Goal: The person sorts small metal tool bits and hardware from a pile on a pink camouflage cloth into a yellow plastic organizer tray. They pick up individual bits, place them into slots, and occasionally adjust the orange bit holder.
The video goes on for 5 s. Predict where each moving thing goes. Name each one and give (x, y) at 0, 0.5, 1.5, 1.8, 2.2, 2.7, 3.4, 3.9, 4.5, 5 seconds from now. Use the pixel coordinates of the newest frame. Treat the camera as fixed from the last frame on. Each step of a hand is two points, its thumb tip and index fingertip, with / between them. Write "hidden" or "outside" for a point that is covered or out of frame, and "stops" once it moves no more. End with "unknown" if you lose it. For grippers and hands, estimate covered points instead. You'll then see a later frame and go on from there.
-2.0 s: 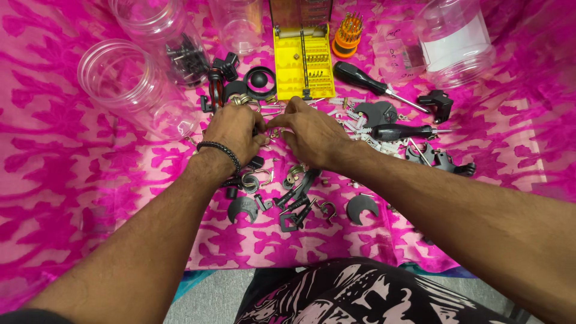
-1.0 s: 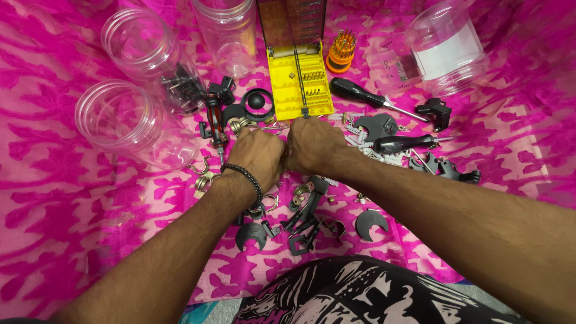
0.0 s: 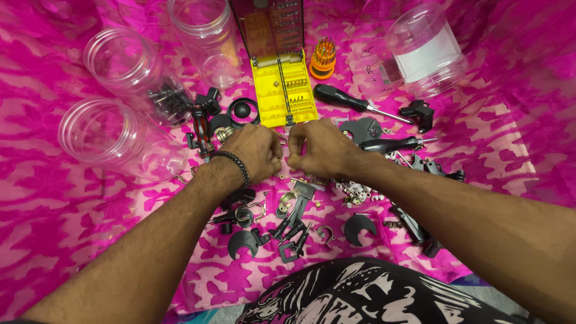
left hand: (271, 163)/(272, 158) (310, 79)/(308, 69) (310, 83)/(312, 76) (314, 84)/(316, 77) (313, 84)/(315, 76) (308, 83)/(310, 75) (309, 90)/(313, 83) (300, 95)/(306, 77) (277, 158)/(273, 147) (285, 141)/(281, 135)
right hand: (294, 162)/(299, 156) (331, 87)/(331, 84) (325, 87)/(325, 78) (328, 91)/(327, 81) (337, 88)/(333, 76) (340, 92)/(334, 80) (341, 94)/(334, 81) (335, 110)/(332, 99) (329, 148)/(320, 140) (328, 158)/(317, 147)

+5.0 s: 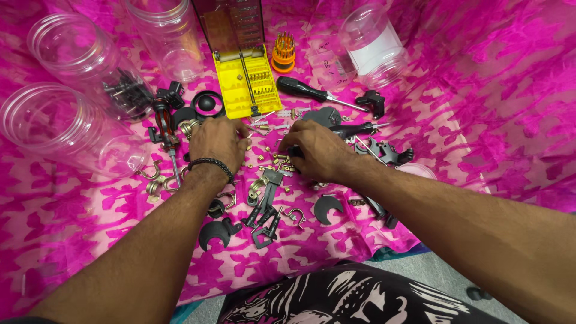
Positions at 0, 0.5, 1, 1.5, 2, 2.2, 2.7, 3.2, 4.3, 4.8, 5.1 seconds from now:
thin silver screw: hidden hidden hidden hidden (287, 123) (288, 107) (264, 92) (266, 95) (276, 109) (278, 154) hidden
left hand: (247, 143)/(242, 137) (263, 158)/(260, 155) (259, 169)/(259, 164) (256, 167)/(259, 162) (251, 124)/(256, 108) (248, 104)/(253, 94) (254, 97)/(250, 90) (258, 99)/(258, 93) (244, 122)/(241, 100) (238, 170)/(233, 157) (223, 168)/(223, 156)
right hand: (296, 160)/(284, 149) (293, 174)/(284, 162) (301, 146)/(297, 135) (289, 170)/(290, 166) (295, 126)/(289, 114) (296, 115)/(291, 104) (273, 94)/(274, 90) (270, 98)/(272, 92) (283, 111)/(281, 104) (277, 161)/(276, 149) (281, 158)/(274, 149)

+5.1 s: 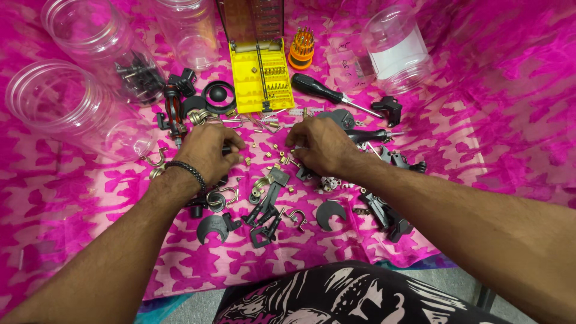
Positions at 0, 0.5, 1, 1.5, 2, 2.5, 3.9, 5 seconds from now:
left hand: (239, 159)/(240, 147) (224, 151)/(223, 143) (240, 128)/(236, 121) (242, 125)/(236, 114) (242, 131)/(230, 132) (239, 119)/(237, 114) (231, 130)/(232, 122) (253, 118)/(245, 107)
right hand: (299, 155)/(292, 145) (282, 145)/(273, 133) (272, 151)/(262, 142) (282, 142)/(272, 133) (284, 143)/(278, 130) (290, 145)/(283, 137) (270, 153)/(270, 151) (292, 143)/(285, 133)

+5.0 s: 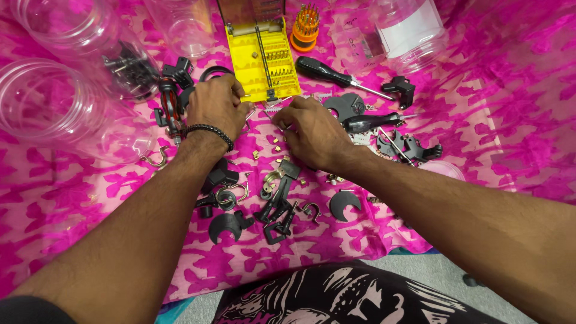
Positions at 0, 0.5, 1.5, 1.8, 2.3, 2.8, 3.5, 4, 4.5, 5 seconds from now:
silver socket bit: hidden (297, 127) (262, 69) (248, 69) stops
short silver tool bit: hidden (252, 113) (240, 79) (241, 78) (243, 77) (244, 76) (226, 73) (236, 68) (238, 74) (238, 74)
left hand: (246, 108)/(237, 97) (248, 95)/(245, 91) (236, 87)/(228, 75) (236, 88)/(229, 74) (247, 79)/(241, 66) (242, 82)/(239, 63) (226, 81)/(219, 67) (228, 70)/(227, 67) (226, 78)/(230, 56) (267, 125)/(265, 117)
right hand: (286, 132)/(278, 122) (300, 130)/(301, 120) (268, 74)/(272, 63) (260, 65)/(261, 49) (322, 100)/(331, 85) (318, 107)/(323, 96) (242, 63)/(250, 60) (272, 66)/(278, 63) (308, 121)/(304, 110) (307, 126)/(305, 107)

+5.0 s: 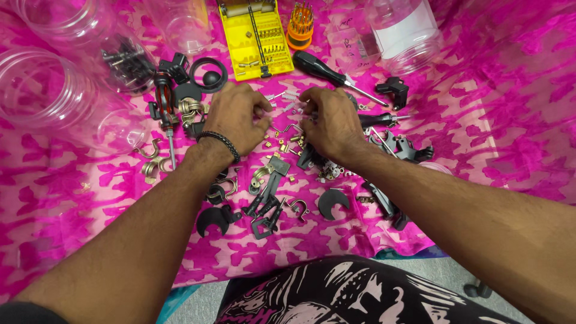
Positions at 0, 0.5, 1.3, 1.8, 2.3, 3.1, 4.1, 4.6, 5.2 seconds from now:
small metal socket bit: hidden hidden (287, 116) hidden hidden (254, 70) (252, 62) (235, 76) (241, 77)
left hand: (265, 120)/(264, 112) (254, 119)/(256, 116) (271, 147)/(269, 142) (261, 116)/(258, 113) (239, 92)/(227, 84) (227, 85)/(218, 75) (220, 103)/(223, 85) (214, 103)/(216, 75) (236, 89)/(241, 86)
right hand: (306, 122)/(304, 103) (312, 119)/(306, 115) (293, 123)/(287, 104) (288, 151)/(293, 146) (277, 129)/(283, 126) (261, 77)/(265, 66) (253, 66)/(245, 53) (248, 66)/(232, 48) (295, 111)/(288, 107)

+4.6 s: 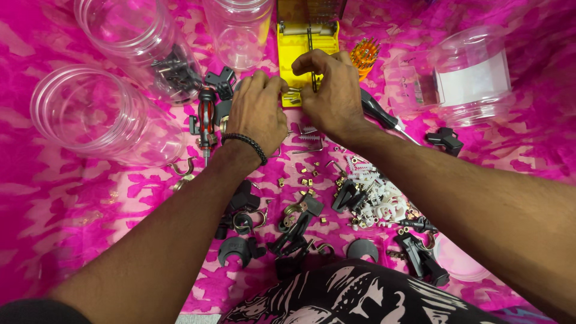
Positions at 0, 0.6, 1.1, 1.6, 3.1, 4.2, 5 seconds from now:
small metal socket bit: (294, 91) (303, 92) (310, 93) stops
small brass nuts: hidden (310, 155) (310, 155) (310, 155) (295, 144) hidden hidden
left hand: (275, 110)/(281, 88) (292, 102)/(297, 100) (284, 165)/(283, 151) (299, 147)/(297, 142) (293, 125)/(304, 136) (314, 171)/(307, 162) (298, 141)/(300, 141)
right hand: (308, 84)/(299, 69) (339, 126)/(333, 122) (335, 154)/(329, 141) (316, 159)/(319, 154) (322, 150)/(322, 142) (329, 146)/(328, 140) (324, 167)/(313, 162)

